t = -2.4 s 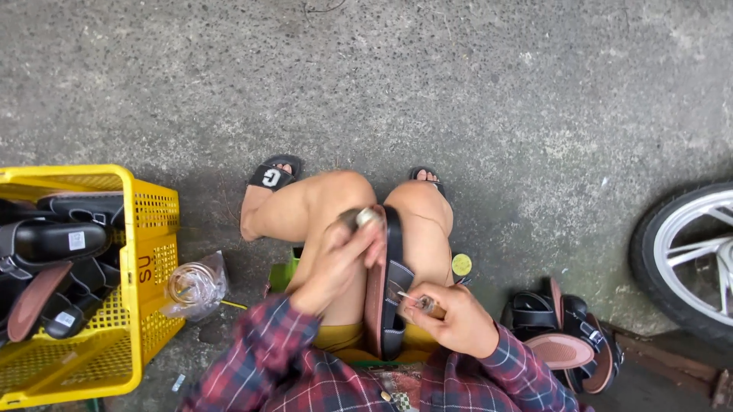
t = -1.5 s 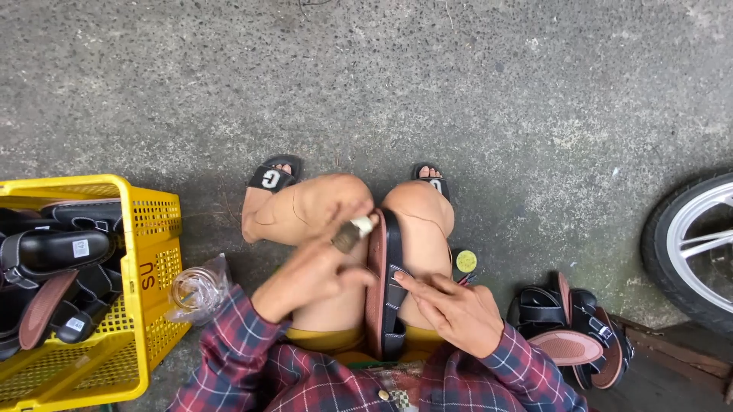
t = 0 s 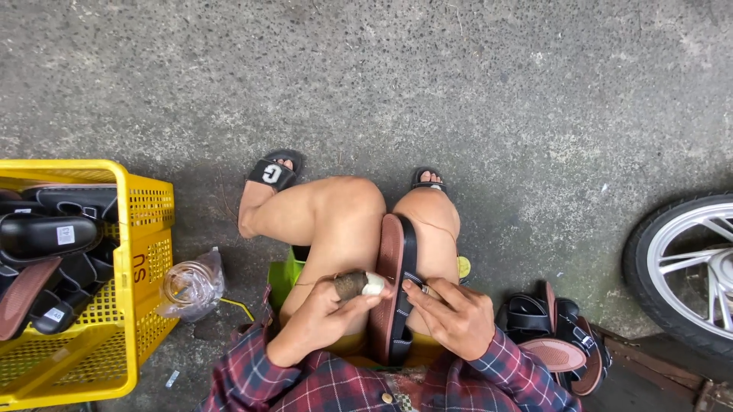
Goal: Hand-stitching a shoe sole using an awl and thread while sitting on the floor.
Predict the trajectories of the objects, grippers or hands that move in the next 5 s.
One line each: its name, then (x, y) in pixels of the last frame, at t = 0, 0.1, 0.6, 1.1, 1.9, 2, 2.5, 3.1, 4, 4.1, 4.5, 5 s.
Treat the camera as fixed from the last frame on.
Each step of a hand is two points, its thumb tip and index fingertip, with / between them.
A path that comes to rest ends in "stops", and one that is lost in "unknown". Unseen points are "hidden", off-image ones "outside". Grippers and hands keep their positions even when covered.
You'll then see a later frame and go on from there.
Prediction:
stitching awl with wooden handle: (421, 287) (423, 290) (473, 309) (455, 302) (438, 301) (440, 299) (449, 300) (442, 300) (447, 289) (436, 287) (431, 271) (444, 284)
black sandal with pink sole: (393, 288) (394, 288) (401, 290) (416, 290) (417, 286) (417, 287) (416, 287) (421, 285) (405, 286) stops
brown stitching thread: (387, 280) (389, 281) (421, 293) (435, 289) (423, 284) (423, 284) (427, 281) (425, 281) (405, 269) (393, 265) (394, 212) (368, 250)
left hand: (376, 303)/(388, 292) (377, 290)/(387, 280) (387, 284)/(382, 278) (412, 296)/(414, 287) (408, 304)/(400, 299) (406, 304)/(400, 303) (402, 305)/(408, 299) (404, 304)/(405, 298) (373, 263)/(386, 259) (372, 237)/(382, 252) (394, 131)/(393, 159) (359, 206)/(359, 169)
right hand: (421, 299)/(409, 282) (421, 298)/(408, 284) (489, 330)/(463, 304) (453, 309)/(450, 298) (437, 307)/(439, 301) (441, 306)/(441, 296) (448, 308)/(444, 297) (443, 306)/(442, 297) (431, 304)/(436, 263) (429, 295)/(431, 275) (417, 292)/(420, 289) (442, 294)/(424, 269)

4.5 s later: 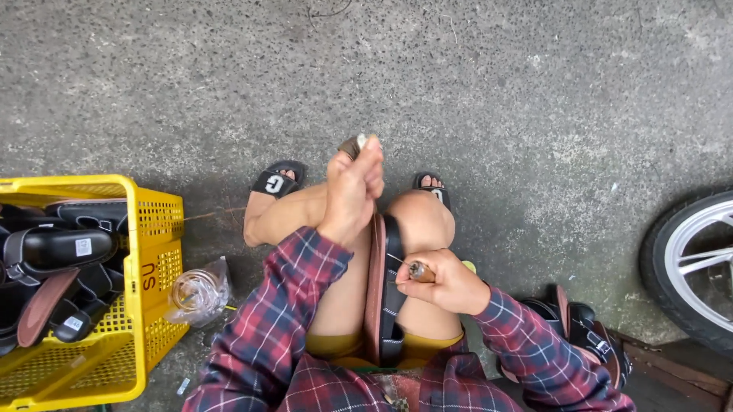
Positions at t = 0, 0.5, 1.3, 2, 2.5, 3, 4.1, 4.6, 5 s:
stitching awl with wooden handle: (417, 270) (427, 282) (428, 281) (417, 274) (419, 279) (441, 294) (429, 292) (573, 289) (429, 286)
brown stitching thread: (376, 212) (354, 250) (370, 261) (373, 283) (379, 274) (401, 280) (402, 278) (406, 265) (391, 264)
left hand: (373, 135)/(373, 161) (345, 208)/(343, 173) (382, 302)/(385, 215) (367, 292)/(361, 292) (374, 289)/(379, 262) (353, 245)/(363, 236) (379, 299)/(380, 293) (361, 282)/(334, 292) (361, 241)/(370, 252)
right hand: (404, 291)/(406, 288) (426, 292)/(407, 268) (426, 293)/(403, 264) (411, 283)/(399, 266) (416, 287)/(400, 271) (438, 306)/(430, 292) (426, 299)/(423, 288) (587, 285)/(544, 271) (425, 288)/(421, 277)

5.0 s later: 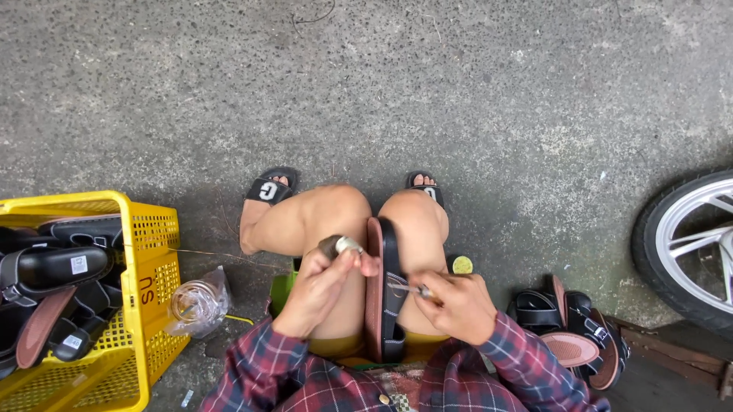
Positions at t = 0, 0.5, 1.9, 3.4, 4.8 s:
stitching awl with wooden handle: (424, 292) (420, 274) (412, 275) (425, 289) (418, 280)
brown stitching thread: (384, 275) (364, 219) (367, 287) (398, 279) (382, 270)
left hand: (352, 253)/(362, 264) (346, 133)/(345, 158) (354, 302)/(353, 293) (382, 294)/(385, 289) (362, 283)/(368, 270)
right hand: (420, 294)/(415, 284) (403, 288)/(403, 282) (408, 286)/(393, 269) (425, 297)/(424, 285) (412, 291)/(411, 273)

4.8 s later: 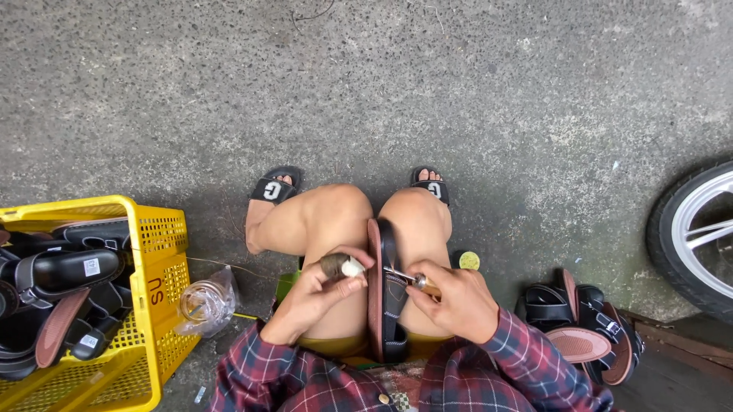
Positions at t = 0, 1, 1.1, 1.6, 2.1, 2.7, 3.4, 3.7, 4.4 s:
stitching awl with wooden handle: (420, 282) (415, 267) (419, 264) (416, 265) (423, 274) (419, 273) (414, 273) (411, 272) (469, 284)
brown stitching thread: (384, 272) (363, 247) (384, 227) (361, 211) (358, 264) (366, 272) (373, 280) (377, 286) (412, 277)
left hand: (363, 285)/(370, 272) (311, 216)/(320, 224) (319, 186)/(324, 202) (327, 128)/(333, 142) (344, 257)/(338, 216) (383, 299)/(380, 221) (356, 273)/(358, 268) (352, 294)/(363, 287) (372, 273)/(365, 269)
right hand: (414, 293)/(413, 274) (401, 293)/(404, 291) (403, 291)/(402, 287) (398, 286)/(399, 282) (424, 285)/(403, 263) (414, 283)/(395, 265) (422, 287)/(401, 283) (408, 285)/(394, 270) (478, 296)/(446, 276)

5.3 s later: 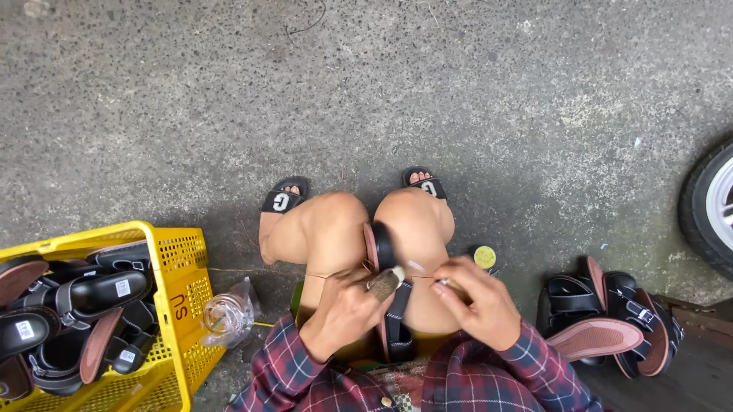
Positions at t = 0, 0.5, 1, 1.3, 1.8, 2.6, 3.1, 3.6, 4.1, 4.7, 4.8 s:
stitching awl with wooden handle: (442, 282) (421, 292) (457, 267) (420, 298) (419, 280) (407, 271) (407, 274) (432, 294) (431, 279) (519, 270) (566, 221)
brown stitching thread: (418, 276) (394, 280) (406, 265) (381, 261) (341, 261) (365, 279) (368, 271) (398, 279) (407, 272) (401, 266) (419, 254)
left hand: (389, 291)/(396, 276) (379, 299)/(382, 291) (349, 288)/(358, 275) (362, 203)/(375, 227) (309, 216)/(287, 195) (360, 288)/(348, 285) (363, 285)/(365, 258) (345, 255)/(343, 255) (389, 288)/(390, 278) (348, 280)/(336, 276) (350, 291)/(352, 291)
right hand: (436, 290)/(435, 276) (419, 301)/(418, 289) (438, 279)/(436, 258) (408, 308)/(409, 307) (416, 291)/(397, 270) (403, 283)/(388, 269) (406, 282)/(388, 270) (434, 307)/(418, 294) (432, 287)/(426, 274) (529, 254)/(507, 251) (588, 216)/(572, 195)

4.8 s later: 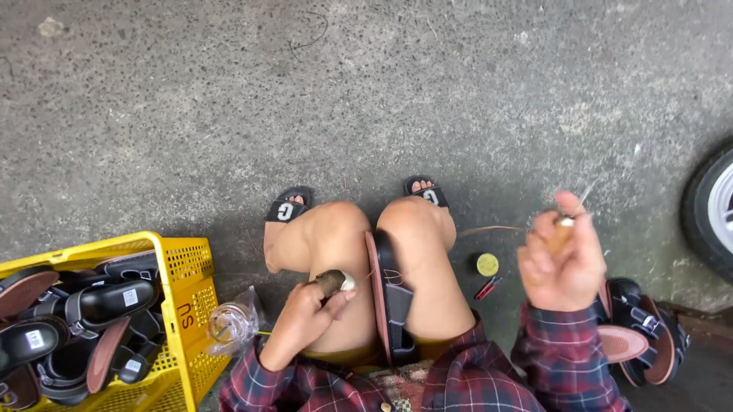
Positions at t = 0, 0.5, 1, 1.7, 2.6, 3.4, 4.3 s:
stitching awl with wooden handle: (564, 224) (410, 300) (415, 281) (405, 278) (467, 288) (417, 295) (425, 298)
brown stitching thread: (418, 259) (369, 264) (344, 265) (360, 276) (411, 284) (393, 279) (382, 273)
left hand: (350, 295)/(352, 296) (337, 180)/(349, 209) (324, 223)/(315, 209) (374, 295)/(361, 258) (367, 286)/(357, 283) (375, 301)/(373, 300) (362, 220)/(373, 229)
right hand: (585, 220)/(568, 198) (402, 313)/(401, 308) (414, 294)/(394, 272) (398, 290)/(385, 274) (478, 297)/(445, 281) (416, 301)/(413, 286) (414, 304)/(413, 297)

